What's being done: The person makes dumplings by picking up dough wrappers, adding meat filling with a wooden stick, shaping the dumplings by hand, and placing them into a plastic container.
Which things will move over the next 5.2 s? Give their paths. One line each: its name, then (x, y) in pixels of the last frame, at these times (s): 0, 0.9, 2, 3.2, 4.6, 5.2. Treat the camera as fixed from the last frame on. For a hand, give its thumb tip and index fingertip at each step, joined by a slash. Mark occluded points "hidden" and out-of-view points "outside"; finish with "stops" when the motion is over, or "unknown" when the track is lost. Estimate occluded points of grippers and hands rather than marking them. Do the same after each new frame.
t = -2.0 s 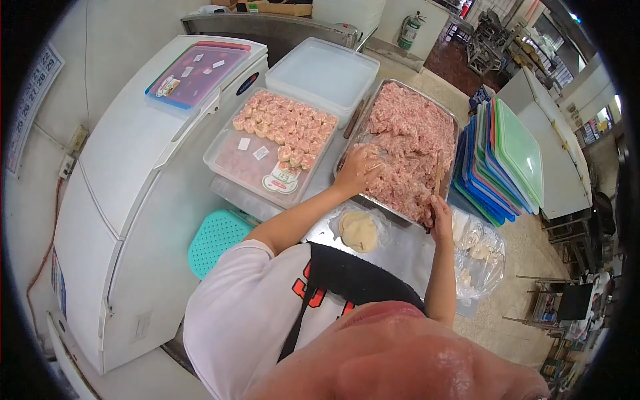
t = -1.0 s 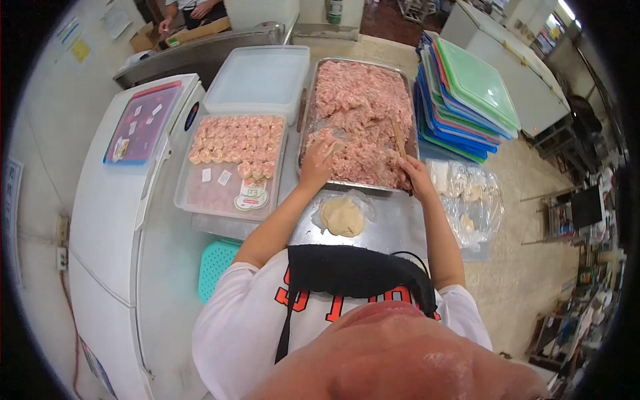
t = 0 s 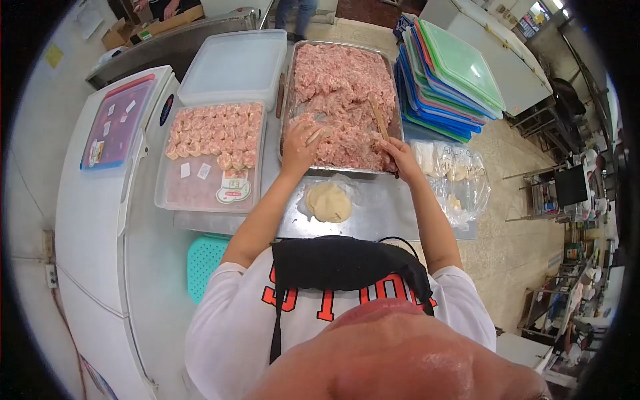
wooden filling stick: (380, 121) (381, 122) (380, 117) (330, 167) (350, 139) (354, 120)
dough wrapper made into a dumpling: (312, 136) (322, 134) (295, 128) (306, 172) (308, 132) (308, 114)
left hand: (321, 134)/(318, 126) (318, 128)/(315, 123) (287, 118)/(292, 116) (307, 172)/(309, 164) (278, 110)/(307, 105) (298, 106)/(309, 94)
right hand: (383, 140)/(379, 145) (383, 140)/(380, 147) (391, 129)/(382, 140) (341, 159)/(346, 161) (378, 148)/(375, 140) (381, 136)/(376, 130)

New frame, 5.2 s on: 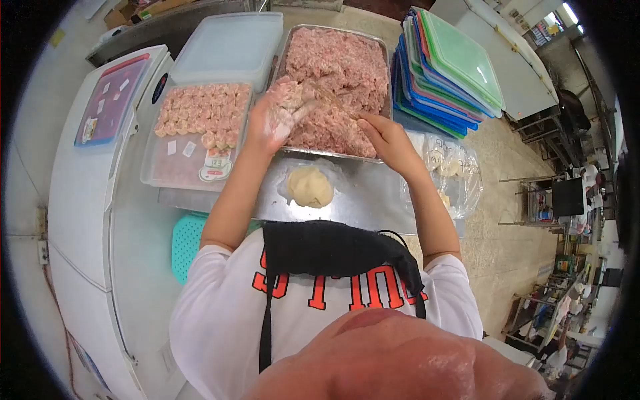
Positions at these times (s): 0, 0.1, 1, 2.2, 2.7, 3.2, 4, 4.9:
wooden filling stick: (335, 103) (330, 111) (352, 127) (339, 132) (363, 112) (358, 108) stops
dough wrapper made into a dumpling: (287, 95) (288, 98) (306, 115) (313, 121) (228, 75) (137, 41) (285, 106) (292, 119)
left hand: (276, 86)/(290, 75) (298, 105)/(294, 78) (312, 120)/(307, 99) (325, 135)/(324, 117) (238, 81)/(232, 55) (157, 35)/(130, 29) (299, 122)/(292, 107) (307, 123)/(292, 106)
right hand: (361, 120)/(358, 114) (358, 126)/(352, 121) (376, 137)/(371, 130) (364, 145)/(362, 135) (368, 124)/(361, 120) (367, 125)/(359, 127) stops

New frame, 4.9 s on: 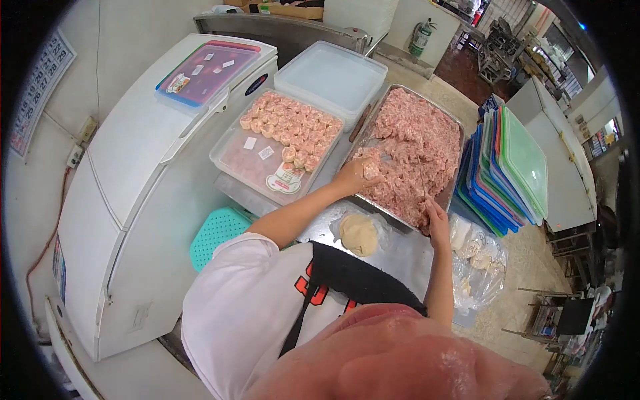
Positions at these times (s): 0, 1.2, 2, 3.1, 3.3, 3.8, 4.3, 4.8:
wooden filling stick: (424, 184) (425, 189) (435, 192) stops
dough wrapper made into a dumpling: (370, 169) (371, 165) (374, 173) (375, 177) stops

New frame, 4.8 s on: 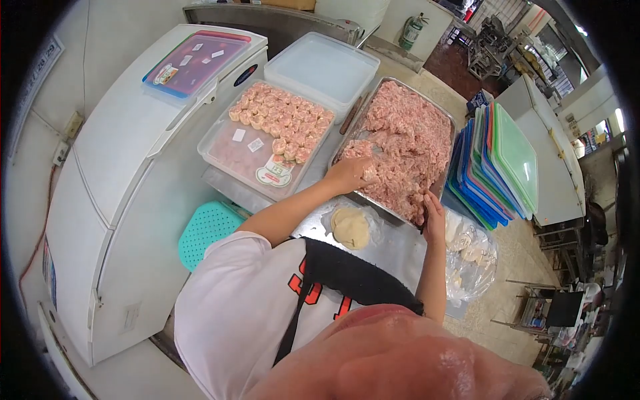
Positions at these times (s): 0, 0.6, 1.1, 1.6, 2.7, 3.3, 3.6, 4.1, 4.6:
wooden filling stick: (425, 185) (425, 185) (425, 185) (421, 176) (396, 178) (395, 185) (405, 202) (403, 203) (401, 181)
round dough wrapper: hidden hidden hidden hidden (374, 230) (374, 230) (377, 236) (375, 230) (366, 217)
left hand: (375, 179)/(370, 157) (374, 180)/(370, 159) (377, 178)/(371, 155) (386, 170)/(387, 163) (373, 174)/(375, 163) (366, 237)/(372, 230) (355, 237)/(362, 226) (364, 227)/(368, 223) (357, 213)/(360, 214)
right hand: (426, 194)/(420, 189) (426, 193)/(420, 189) (428, 193)/(422, 188) (430, 195)/(425, 197) (414, 189)/(415, 193) (408, 187)/(410, 189) (419, 207)/(421, 209) (421, 203)/(423, 205) (419, 190)/(422, 192)

